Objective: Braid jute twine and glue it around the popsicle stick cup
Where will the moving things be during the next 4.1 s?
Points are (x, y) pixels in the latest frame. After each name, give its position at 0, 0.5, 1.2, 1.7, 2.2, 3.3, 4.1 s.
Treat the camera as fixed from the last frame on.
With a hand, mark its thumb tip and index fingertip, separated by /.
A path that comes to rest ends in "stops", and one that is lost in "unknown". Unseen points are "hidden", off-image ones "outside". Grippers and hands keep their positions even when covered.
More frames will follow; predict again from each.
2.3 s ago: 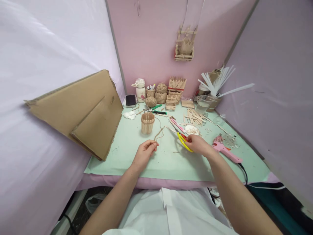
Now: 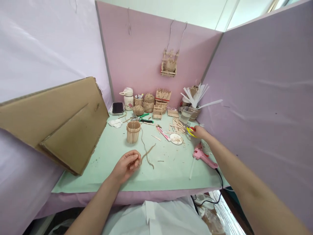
red and yellow scissors: (189, 129) (194, 133) stops
long jute twine strand: (145, 149) (145, 149) (157, 101) (152, 127) (156, 132) (154, 136) (152, 136)
short jute twine piece: (148, 151) (148, 151) (148, 150) (154, 137) (156, 140) hidden (136, 161)
left hand: (139, 155)/(139, 159) (139, 156)/(138, 160) (140, 157)/(141, 161) (152, 127)/(153, 128) (153, 130)/(151, 131) (153, 133)/(152, 135) (151, 134)/(149, 136)
right hand: (191, 131)/(193, 131) (175, 131)/(177, 133) (160, 95)/(160, 93) (155, 119)/(154, 120) (156, 127)/(154, 128) (154, 132)/(153, 134) (153, 132)/(152, 134)

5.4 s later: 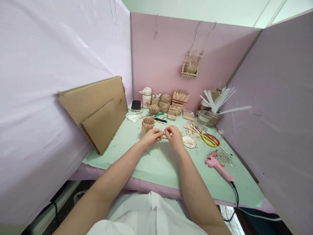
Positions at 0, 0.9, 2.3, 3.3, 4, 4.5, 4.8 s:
popsicle stick cup: (148, 125) (148, 125) (148, 125) (151, 126) (153, 122) (154, 124) (156, 126)
long jute twine strand: (164, 133) (171, 128) (160, 123) (164, 127) (166, 125) (162, 124) (163, 126)
left hand: (166, 131)/(164, 134) (161, 131)/(160, 135) (136, 115)/(133, 115) (157, 127)/(150, 120) (148, 120)/(155, 119) (154, 124)/(156, 121) (159, 128)/(157, 121)
right hand: (166, 130)/(165, 133) (183, 128)/(185, 125) (176, 124)/(175, 126) (173, 125)/(174, 126) (173, 125)/(175, 126) (166, 127)/(168, 127) (165, 127)/(167, 127)

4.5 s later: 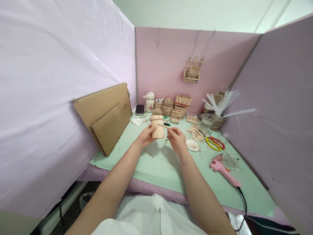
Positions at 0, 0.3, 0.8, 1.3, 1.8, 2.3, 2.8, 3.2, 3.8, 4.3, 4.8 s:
long jute twine strand: (165, 127) (166, 129) (166, 130) (164, 132) (165, 134) (165, 137) (165, 137) (165, 134) (165, 132) (164, 131) (164, 134)
left hand: (157, 127)/(159, 124) (162, 131)/(160, 124) (161, 128)/(159, 124) (160, 129)/(159, 124) (161, 132)/(160, 125) (165, 137)/(164, 125) (164, 132)/(163, 126) (162, 130)/(163, 126) (155, 126)/(162, 126) stops
right hand: (169, 130)/(171, 130) (168, 130)/(170, 130) (169, 131)/(170, 131) (166, 131)/(167, 131) (166, 134)/(169, 137) (167, 135)/(172, 138) (166, 135)/(172, 138) (166, 133)/(168, 136) (169, 131)/(168, 133) (168, 132)/(167, 134) (167, 134)/(166, 138)

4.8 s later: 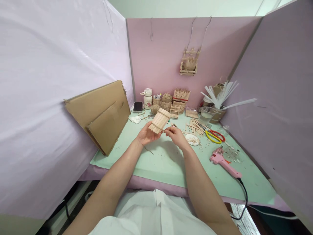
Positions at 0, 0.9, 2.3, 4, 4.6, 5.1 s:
popsicle stick cup: (159, 121) (158, 121) (160, 123) (169, 136) (171, 143) (167, 137)
long jute twine strand: (162, 131) (162, 130) (161, 131) (160, 137) (165, 138) (164, 133)
left hand: (152, 121)/(161, 123) (151, 121)/(160, 123) (153, 122)/(161, 125) (161, 133)/(164, 130) (165, 145)/(167, 135) (165, 140)/(165, 131)

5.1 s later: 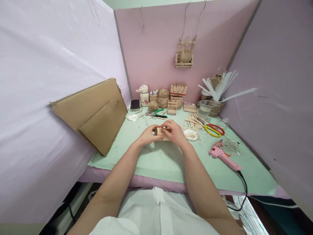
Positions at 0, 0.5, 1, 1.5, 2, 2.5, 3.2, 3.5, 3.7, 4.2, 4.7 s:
popsicle stick cup: (164, 134) (162, 135) (161, 135) (159, 132) (159, 131) (158, 130) (161, 125) (160, 125) (159, 124) (148, 116) (152, 123)
left hand: (162, 137)/(162, 128) (161, 134)/(160, 128) (160, 131)/(159, 129) (158, 126)/(157, 129) (158, 126)/(158, 126) (158, 125)/(158, 124) (158, 124)/(157, 119) (160, 126)/(158, 119) (157, 125)/(155, 119) (145, 119)/(147, 119) (157, 132)/(150, 122)
right hand: (164, 129)/(160, 128) (162, 129)/(158, 130) (164, 129)/(156, 129) (158, 130)/(155, 127) (158, 129)/(155, 126) (158, 129)/(157, 119) (161, 127)/(158, 122) (163, 126)/(160, 122) (165, 124)/(165, 121) (174, 119)/(177, 118) (173, 120)/(175, 117)

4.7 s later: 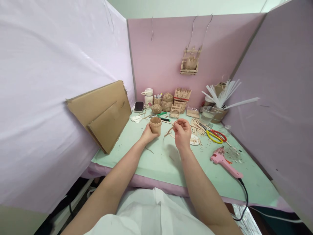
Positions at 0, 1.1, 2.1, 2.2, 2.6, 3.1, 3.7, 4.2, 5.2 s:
red and yellow scissors: (213, 134) (213, 134) (211, 133) (213, 134) (225, 139) (186, 173) stops
long jute twine strand: (168, 133) (161, 141) (164, 148) (164, 148) (163, 148) (162, 149) stops
left hand: (160, 134)/(153, 124) (163, 128)/(164, 129) (167, 133)/(166, 138) (167, 134)/(166, 138) (167, 135)/(166, 137) (167, 139)/(166, 141) (168, 144)/(168, 146) (169, 145)/(166, 149) (168, 142)/(166, 144)
right hand: (176, 123)/(179, 121) (177, 124)/(179, 123) (214, 137)/(215, 135) unknown

